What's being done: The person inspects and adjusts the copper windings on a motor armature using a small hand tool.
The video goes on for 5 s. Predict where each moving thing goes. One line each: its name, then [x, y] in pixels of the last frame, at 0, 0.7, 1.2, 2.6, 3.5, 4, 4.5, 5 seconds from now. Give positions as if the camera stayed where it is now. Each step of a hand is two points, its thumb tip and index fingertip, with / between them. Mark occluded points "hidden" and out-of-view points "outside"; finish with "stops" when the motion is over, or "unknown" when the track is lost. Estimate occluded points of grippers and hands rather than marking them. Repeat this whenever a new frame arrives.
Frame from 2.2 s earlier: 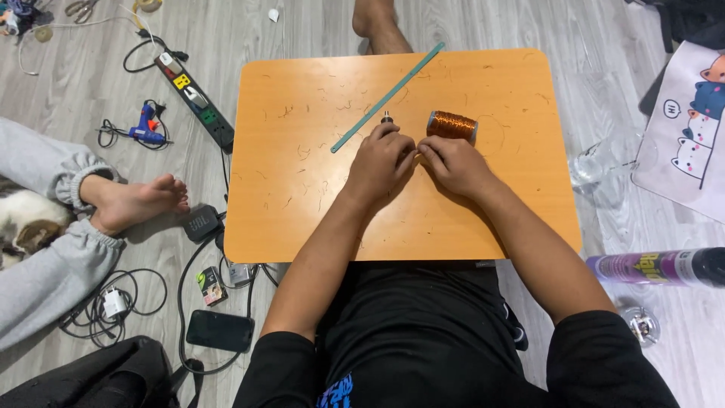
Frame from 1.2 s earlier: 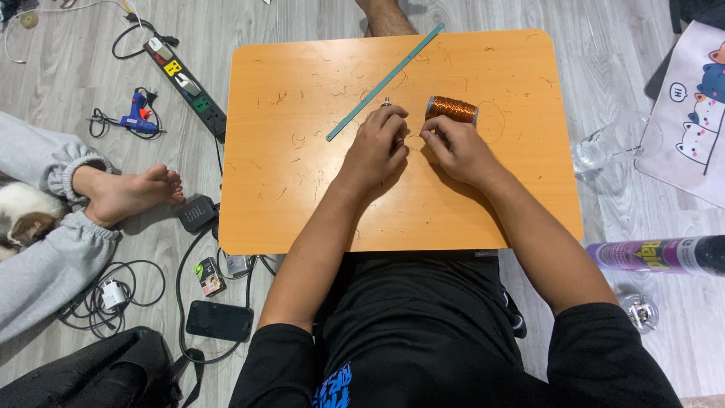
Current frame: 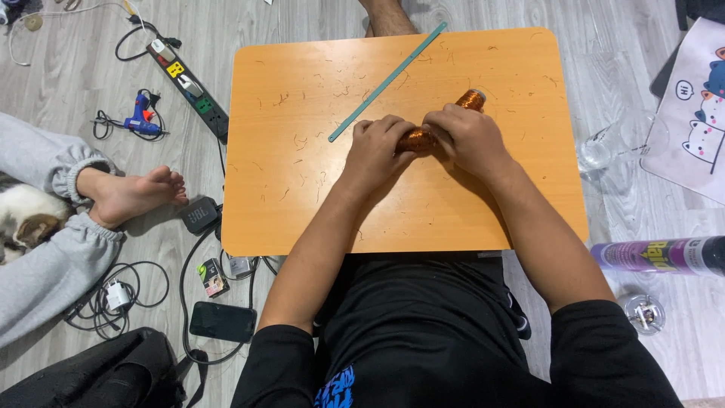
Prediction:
copper-wound motor armature with metal shaft: [416, 139] [424, 143] [394, 108] [401, 115] [412, 138] [392, 116] [416, 149] [403, 122]
spool of copper wire: [467, 105] [469, 105] [456, 112] [469, 107] [514, 112] [514, 114] [514, 114] [489, 113]
left hand: [416, 161]/[416, 129] [424, 166]/[425, 123] [404, 124]/[391, 92] [416, 132]/[403, 100] [415, 163]/[411, 105] [394, 131]/[392, 102] [414, 169]/[423, 137] [410, 142]/[401, 104]
right hand: [431, 124]/[426, 119] [429, 131]/[421, 124] [426, 132]/[417, 128] [432, 128]/[418, 129] [436, 135]/[433, 134] [425, 135]/[424, 131] [435, 118]/[435, 117] [422, 138]/[428, 141]

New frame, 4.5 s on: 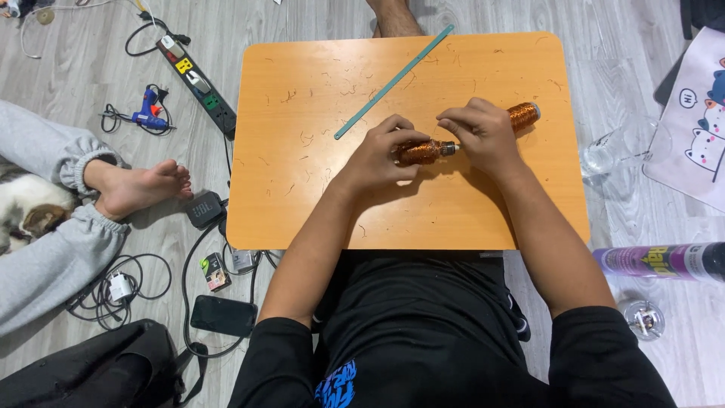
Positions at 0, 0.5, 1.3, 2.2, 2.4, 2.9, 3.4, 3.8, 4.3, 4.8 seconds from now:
copper-wound motor armature with metal shaft: [420, 152] [409, 124] [403, 120] [403, 116] [407, 119] [412, 129] [416, 147] [422, 158] [419, 152] [395, 124]
spool of copper wire: [518, 117] [493, 117] [479, 140] stops
left hand: [419, 171]/[428, 139] [415, 144]/[406, 107] [417, 132]/[402, 106] [415, 132]/[407, 114] [421, 136]/[410, 109] [420, 145]/[416, 119] [428, 163]/[421, 145] [432, 178]/[422, 148] [434, 172]/[435, 137] [394, 105]/[394, 109]
right hand: [439, 121]/[439, 121] [427, 141]/[433, 145] [420, 144]/[420, 128] [435, 129]/[427, 119] [431, 129]/[427, 127] [438, 131]/[428, 128] [438, 132]/[440, 127] [428, 141]/[435, 131] [436, 131]/[437, 126] [425, 132]/[420, 127]

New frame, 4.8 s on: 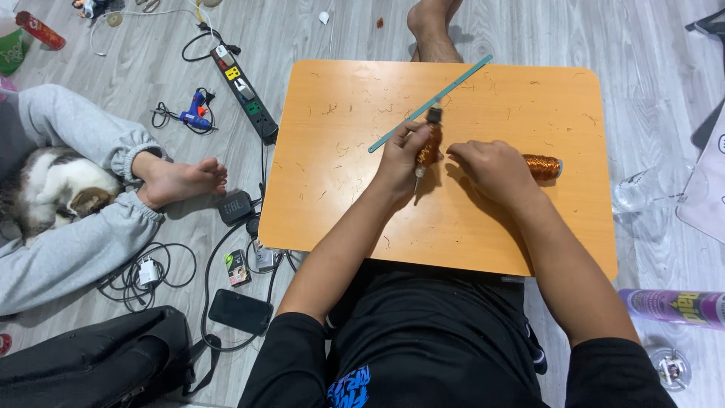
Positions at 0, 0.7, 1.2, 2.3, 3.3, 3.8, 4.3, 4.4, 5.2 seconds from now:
copper-wound motor armature with metal shaft: [428, 145] [431, 140] [434, 139] [441, 137] [437, 147] [441, 146] [433, 130] [430, 127] [437, 154]
spool of copper wire: [538, 168] [538, 168] [538, 168] [538, 168] [542, 148] [530, 141] [505, 138] [495, 138] [487, 130]
left hand: [429, 127]/[428, 130] [433, 122]/[425, 128] [417, 124]/[418, 126] [452, 148]/[439, 122] [453, 156]/[436, 134] [471, 165]/[448, 139] [448, 132]/[419, 130] [445, 128]/[415, 130] [451, 162]/[435, 145]
right hand: [456, 155]/[452, 149] [448, 157]/[445, 146] [445, 157]/[450, 147] [465, 148]/[465, 145] [463, 158]/[476, 158] [464, 145]/[467, 149] [459, 154]/[453, 149] [458, 159]/[448, 154] [464, 167]/[468, 166]

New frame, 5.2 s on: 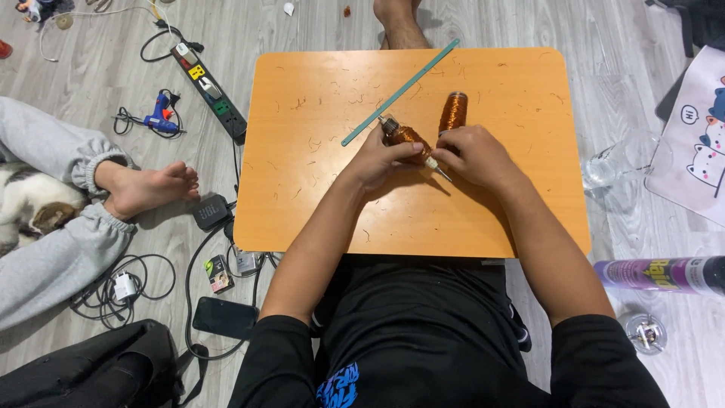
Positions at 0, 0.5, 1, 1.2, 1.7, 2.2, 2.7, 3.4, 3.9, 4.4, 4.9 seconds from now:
copper-wound motor armature with metal shaft: [409, 143] [410, 137] [398, 122] [405, 129] [414, 147] [401, 125] [407, 137] [408, 146] [404, 132] [409, 157] [405, 135]
spool of copper wire: [454, 114] [433, 120] [440, 111] [433, 115] [430, 133] [436, 119] [424, 132] [422, 127] [422, 127] [421, 135] [422, 123]
left hand: [423, 150]/[407, 134] [435, 149]/[403, 132] [412, 122]/[388, 120] [411, 128]/[394, 124] [428, 145]/[410, 129] [417, 128]/[386, 126] [415, 134]/[400, 123] [425, 159]/[409, 130] [414, 129]/[395, 116] [427, 165]/[417, 142] [420, 138]/[401, 120]
right hand: [437, 154]/[441, 152] [436, 138]/[434, 139] [418, 152]/[414, 155] [421, 155]/[425, 164] [435, 138]/[449, 144] [434, 145]/[425, 145] [423, 164]/[429, 169] [442, 144]/[434, 147] [421, 159]/[414, 167] [431, 165]/[454, 167] [439, 146]/[430, 143]

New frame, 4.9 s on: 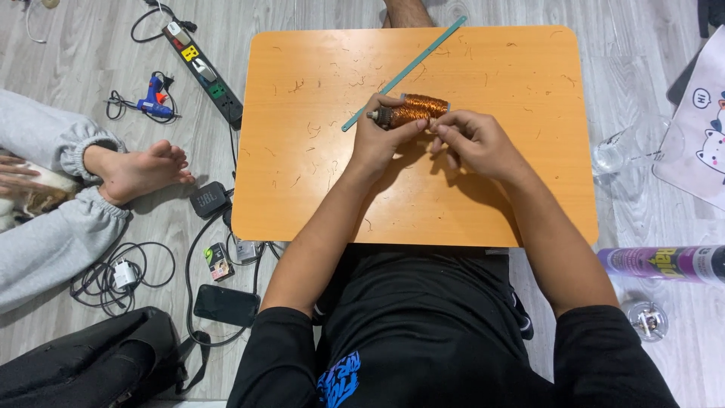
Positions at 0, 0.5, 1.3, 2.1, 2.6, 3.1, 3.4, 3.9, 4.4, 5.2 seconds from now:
copper-wound motor armature with metal shaft: [408, 118] [422, 123] [412, 122] [417, 125] [423, 131] [415, 119] [410, 113] [415, 113] [411, 113] [406, 112]
spool of copper wire: [426, 105] [414, 101] [397, 99] stops
left hand: [424, 121]/[403, 102] [418, 111]/[414, 98] [440, 128]/[419, 113] [425, 124]/[411, 82] [441, 140]/[425, 89] [444, 134]/[430, 97] [430, 112]/[415, 90] [430, 108]/[417, 92] [424, 112]/[410, 95] [415, 110]/[400, 98]
right hand: [442, 130]/[434, 127] [425, 140]/[428, 151] [446, 125]/[441, 137] [430, 149]/[437, 150] [445, 121]/[446, 130] [451, 128]/[444, 123] [439, 131]/[435, 132] [431, 139]/[419, 142] [433, 130]/[423, 138] [430, 140]/[422, 132]

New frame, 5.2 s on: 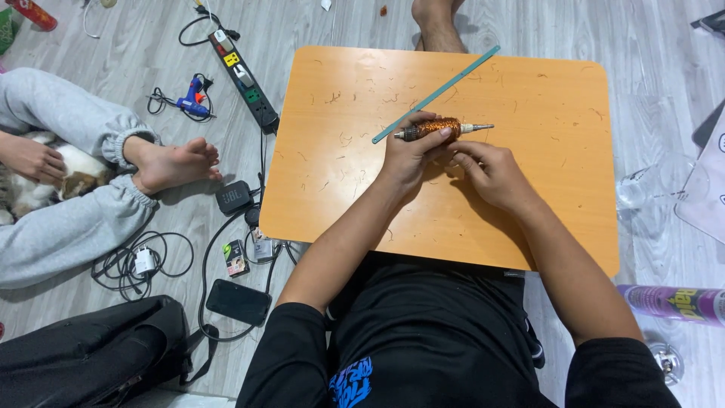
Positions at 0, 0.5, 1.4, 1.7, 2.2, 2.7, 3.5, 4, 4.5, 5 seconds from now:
copper-wound motor armature with metal shaft: [437, 130] [438, 130] [435, 129] [440, 129] [447, 154] [431, 132] [439, 155] [432, 136] stops
left hand: [446, 129]/[432, 116] [447, 131]/[432, 116] [448, 130]/[433, 113] [445, 127]/[434, 111] [467, 158]/[458, 139] [446, 123]/[433, 116] [450, 130]/[445, 141] [448, 127]/[437, 124] [431, 113]/[428, 125] [432, 117]/[425, 120]
right hand: [458, 158]/[451, 150] [460, 156]/[453, 151] [464, 152]/[456, 152] [448, 156]/[446, 171] [475, 135]/[481, 148] [460, 155]/[443, 148] [461, 151]/[471, 161] [469, 151]/[458, 153] [443, 160]/[435, 169] [454, 157]/[440, 153]

